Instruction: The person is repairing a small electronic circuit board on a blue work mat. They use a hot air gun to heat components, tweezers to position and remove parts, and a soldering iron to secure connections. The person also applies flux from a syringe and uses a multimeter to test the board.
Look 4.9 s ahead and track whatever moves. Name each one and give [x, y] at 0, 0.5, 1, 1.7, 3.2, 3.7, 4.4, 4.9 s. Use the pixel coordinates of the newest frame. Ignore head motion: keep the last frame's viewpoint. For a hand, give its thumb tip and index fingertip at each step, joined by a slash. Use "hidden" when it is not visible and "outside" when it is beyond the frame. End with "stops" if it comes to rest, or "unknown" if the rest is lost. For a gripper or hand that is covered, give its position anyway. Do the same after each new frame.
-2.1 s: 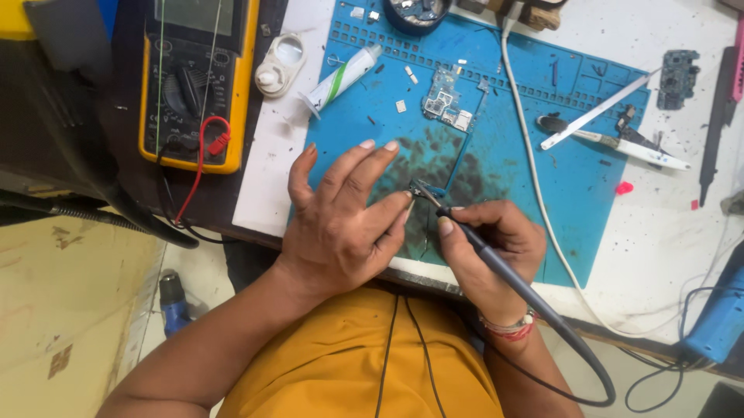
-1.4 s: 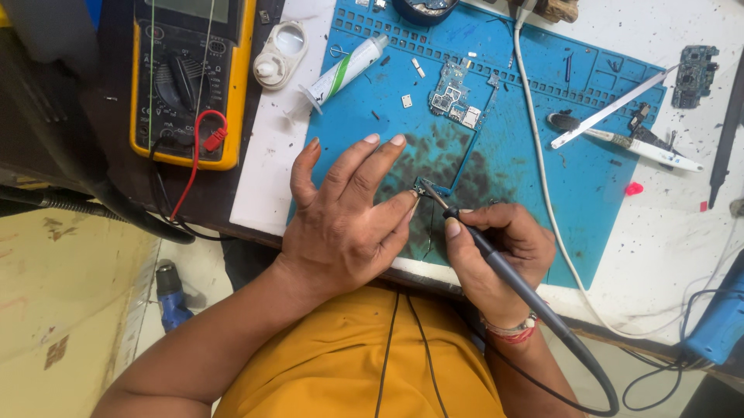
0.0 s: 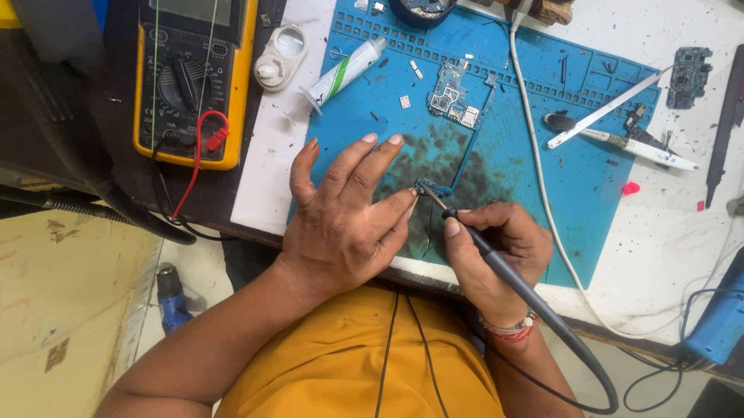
left hand: [407, 218]/[407, 200] [407, 218]/[407, 200] [409, 219]/[409, 200] [413, 220]/[417, 198] [424, 222]/[425, 202] stops
right hand: [454, 220]/[467, 220] [456, 220]/[470, 220] [458, 220]/[471, 220] [472, 224]/[486, 216] [467, 220]/[480, 218] stops

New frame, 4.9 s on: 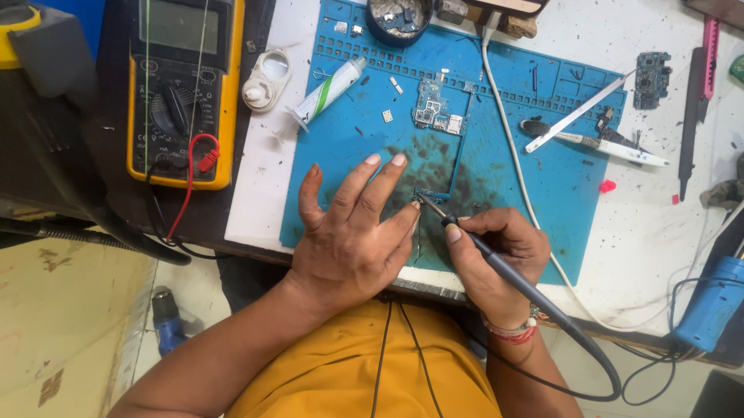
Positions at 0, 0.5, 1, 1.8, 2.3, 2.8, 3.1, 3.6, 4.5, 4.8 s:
dark grey soldering iron: [499, 265] [499, 265] [500, 264] [501, 266] [501, 265] [501, 264] [514, 265] [505, 279] stops
right hand: [456, 227]/[467, 226] [455, 227]/[466, 227] [456, 226]/[467, 226] [456, 227]/[469, 229] [459, 226]/[470, 226] [457, 225]/[470, 226] [470, 229]/[482, 226] [463, 242]/[476, 239] stops

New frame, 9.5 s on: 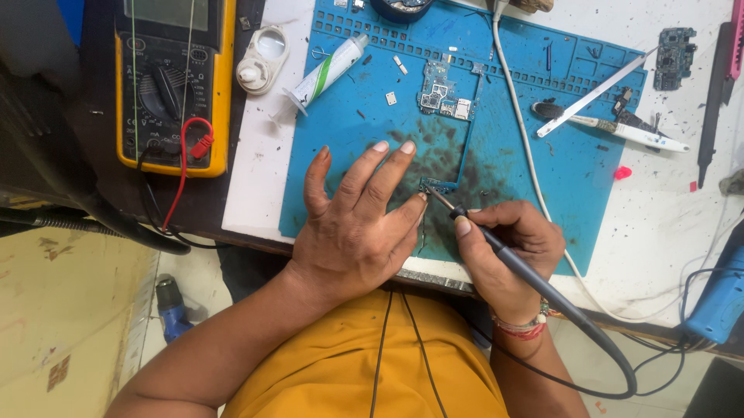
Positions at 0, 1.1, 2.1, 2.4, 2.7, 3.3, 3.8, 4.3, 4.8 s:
dark grey soldering iron: [511, 259] [473, 210] [510, 248] [507, 249] [494, 262] [498, 260] stops
blue phone circuit board with long thin arm: [451, 98] [446, 100] [443, 90] [443, 85] stops
left hand: [417, 220]/[416, 202] [400, 228]/[379, 183] [425, 227]/[423, 194] [426, 224]/[434, 187] stops
right hand: [466, 218]/[478, 219] [427, 194]/[483, 156] [503, 223]/[513, 186] [496, 223]/[510, 197] [473, 226]/[487, 215] [472, 223]/[483, 216] stops

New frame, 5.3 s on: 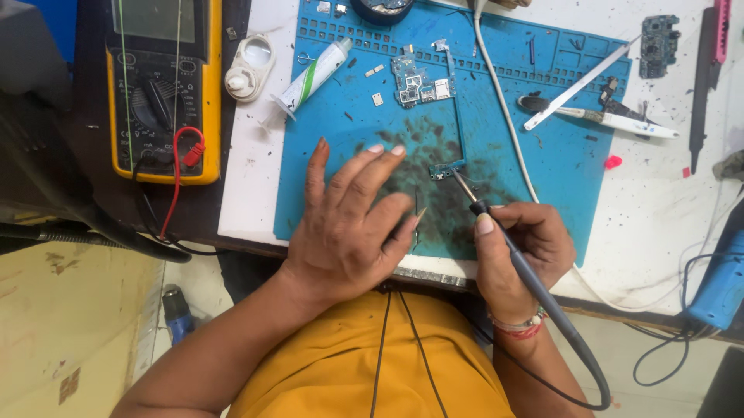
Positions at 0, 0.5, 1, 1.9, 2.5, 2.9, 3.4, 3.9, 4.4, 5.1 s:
dark grey soldering iron: [515, 257] [633, 320] [549, 260] stops
flux syringe with white and green label: [313, 77] [313, 77] [339, 77] [384, 190] [397, 195] [406, 202] [408, 205] [416, 203] [274, 82] [274, 82]
long metal tweezers: [578, 86] [578, 86] [578, 86] outside [644, 200] [558, 254] [563, 259] [554, 240] [485, 244] [468, 235]
left hand: [413, 221]/[399, 211] [379, 178]/[357, 138] [336, 95]/[303, 62] [396, 197]/[388, 168] [405, 202]/[401, 175] [407, 203]/[405, 181] [404, 206]/[405, 185] [406, 209]/[413, 184] [368, 157]/[369, 118] [415, 194]/[420, 165]
right hand: [488, 218]/[500, 216] [535, 226]/[538, 224] [645, 216]/[643, 196] [729, 121]/outside [572, 182]/[586, 178] [502, 233]/[512, 230] [493, 229]/[508, 228] [531, 236]/[532, 228] [462, 221]/[468, 198] [447, 212]/[453, 198]

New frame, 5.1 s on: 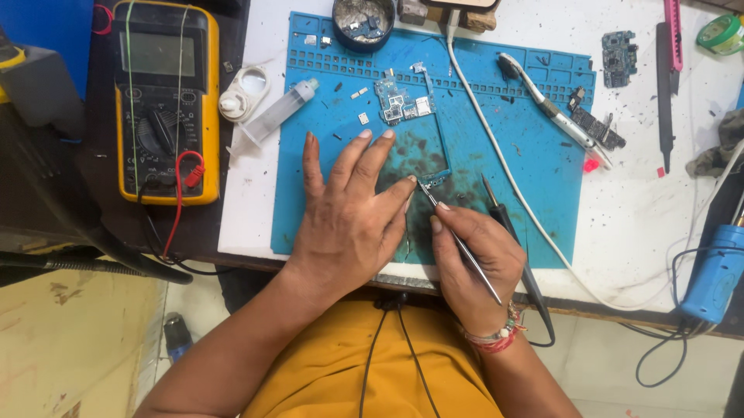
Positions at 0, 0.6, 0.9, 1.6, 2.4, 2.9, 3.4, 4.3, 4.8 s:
dark grey soldering iron: [513, 238] [513, 238] [513, 238] [584, 247] [504, 256] [489, 243] [485, 239] stops
long metal tweezers: [462, 245] [466, 246] [535, 236] [654, 105] stops
left hand: [407, 207]/[410, 180] [408, 210]/[410, 183] [405, 212]/[405, 182] [413, 229]/[415, 203] [429, 243]/[424, 203] stops
right hand: [438, 222]/[442, 208] [443, 222]/[447, 208] [521, 217]/[533, 203] [575, 249]/[574, 237] [475, 238]/[493, 224] [461, 237]/[476, 231] stops

